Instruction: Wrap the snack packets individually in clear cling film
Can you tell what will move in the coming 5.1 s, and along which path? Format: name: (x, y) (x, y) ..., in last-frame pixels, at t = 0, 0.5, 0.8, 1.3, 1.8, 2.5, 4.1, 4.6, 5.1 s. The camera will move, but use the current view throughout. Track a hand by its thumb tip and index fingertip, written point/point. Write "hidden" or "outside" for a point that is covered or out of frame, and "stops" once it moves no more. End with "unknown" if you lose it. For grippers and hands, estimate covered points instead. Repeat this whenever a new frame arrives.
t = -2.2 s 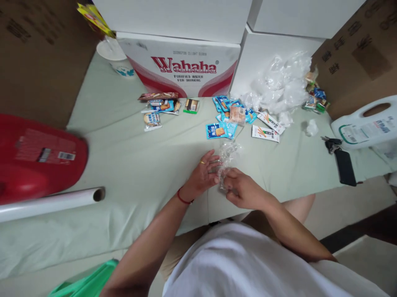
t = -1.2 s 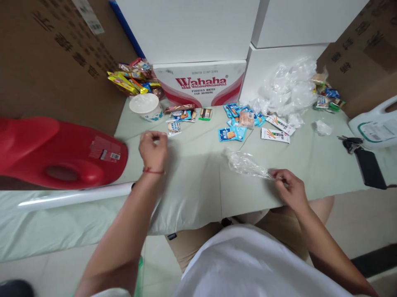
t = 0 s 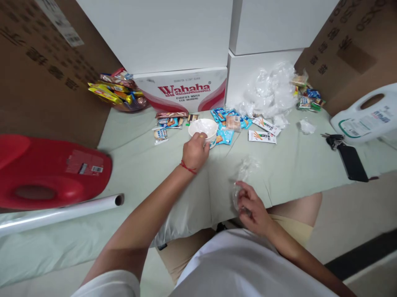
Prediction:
clear cling film sheet: (244, 177) (215, 195) (209, 201) (233, 170) stops
white paper cup with teal print: (203, 131) (229, 132) (253, 134) (269, 143) (277, 110) hidden (320, 110) (306, 94) hidden
large round film-wrapped bundle: (203, 129) (228, 130) (250, 134) (267, 149) (276, 108) hidden (255, 194) stops
left hand: (208, 144)/(207, 141) (228, 148)/(231, 149) (246, 148)/(249, 152) (259, 167)/(265, 170) (242, 163)/(248, 151) (233, 176)/(239, 177) (232, 174)/(238, 175) (233, 169)/(238, 170) (232, 170)/(238, 169)
right hand: (241, 212)/(240, 213) (213, 221)/(214, 223) (225, 200)/(217, 190) (285, 150)/(261, 146) (299, 107)/(282, 108) unknown

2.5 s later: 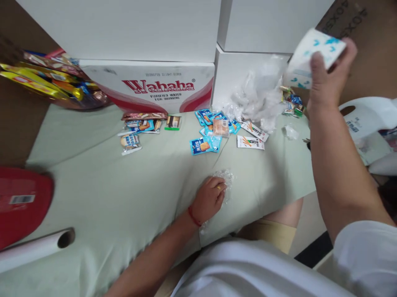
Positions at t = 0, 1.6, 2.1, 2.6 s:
white paper cup with teal print: hidden (306, 120) (293, 103) hidden

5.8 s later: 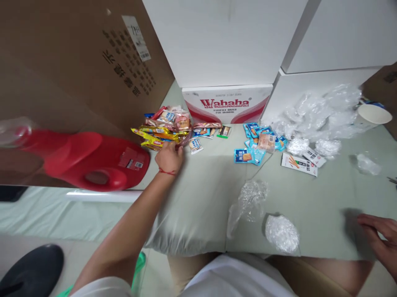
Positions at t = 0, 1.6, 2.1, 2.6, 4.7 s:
translucent pink plastic bowl: (171, 134) (233, 100) (342, 155) hidden (382, 118)
large round film-wrapped bundle: (282, 233) (282, 233) (282, 233) (289, 239) (280, 220)
bunch of assorted snack packets: (164, 128) (230, 137) (235, 144) stops
left hand: (182, 147)/(178, 145) (213, 132)/(215, 143) (256, 153)/(257, 168) (300, 233)/(304, 227) (282, 223)/(283, 216)
right hand: (360, 228)/(353, 223) (358, 227)/(351, 222) (362, 231)/(364, 205) unknown

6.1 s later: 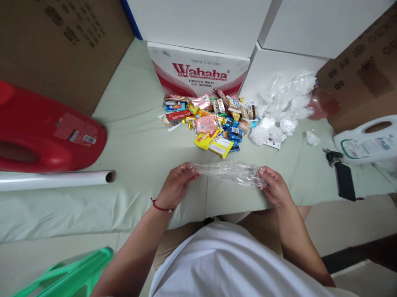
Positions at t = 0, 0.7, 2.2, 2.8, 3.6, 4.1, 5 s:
clear cling film sheet: (230, 173) (240, 171) (257, 182) (253, 174) (233, 171) (225, 181) (243, 191)
left hand: (197, 170)/(193, 174) (232, 176)/(221, 171) (240, 182)/(231, 171) (264, 204)/(268, 193) (206, 185)/(226, 184) (216, 172)/(210, 152) (223, 182)/(220, 165)
right hand: (260, 170)/(260, 175) (267, 172)/(257, 173) (244, 161)/(244, 164) (242, 155)/(241, 158) (247, 157)/(246, 160) (242, 168)/(239, 160) (255, 171)/(252, 163)

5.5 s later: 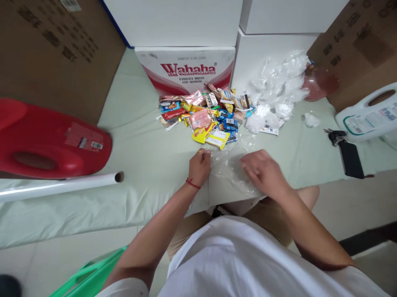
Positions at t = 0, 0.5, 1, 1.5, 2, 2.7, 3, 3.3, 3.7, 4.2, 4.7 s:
clear cling film sheet: (233, 169) (241, 172) (246, 173) (243, 177) (240, 176) (233, 172) (237, 172) (233, 175) (236, 172) (227, 174) (220, 183)
left hand: (210, 152)/(208, 160) (206, 147)/(203, 152) (226, 174)/(230, 171) (220, 177)/(218, 161) (211, 164)/(200, 158) (192, 153)/(189, 152) (219, 168)/(219, 169) (211, 160)/(209, 159) (219, 172)/(219, 157) (209, 163)/(204, 149) (205, 161)/(205, 150)
right hand: (245, 165)/(239, 159) (229, 206)/(226, 206) (217, 208)/(214, 209) (219, 209)/(211, 207) (219, 205)/(212, 202) (220, 203)/(212, 201) (217, 203)/(211, 200) (211, 213)/(205, 211) (210, 186)/(205, 178) (256, 144)/(257, 140) (221, 146)/(223, 129)

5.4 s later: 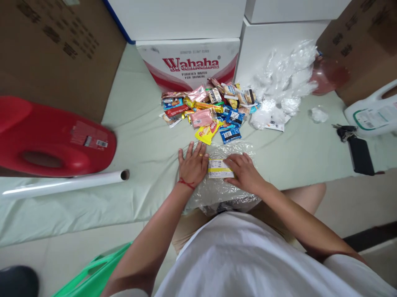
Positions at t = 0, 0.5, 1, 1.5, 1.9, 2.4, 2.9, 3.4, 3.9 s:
clear cling film sheet: (226, 181) (226, 181) (226, 181) (226, 181) (220, 182) (221, 177) (223, 175) (220, 161) (222, 159)
yellow snack packet with red logo: (207, 132) (205, 136) (210, 150) (217, 168) (218, 170) (223, 168) stops
left hand: (207, 154)/(208, 144) (207, 155)/(207, 145) (205, 155)/(206, 144) (199, 154)/(201, 140) (189, 157)/(191, 141) (188, 201)/(202, 190) (194, 196)/(198, 194) (187, 158)/(183, 164) (236, 174)/(241, 161)
right hand: (226, 178)/(224, 162) (213, 138)/(201, 132) unknown

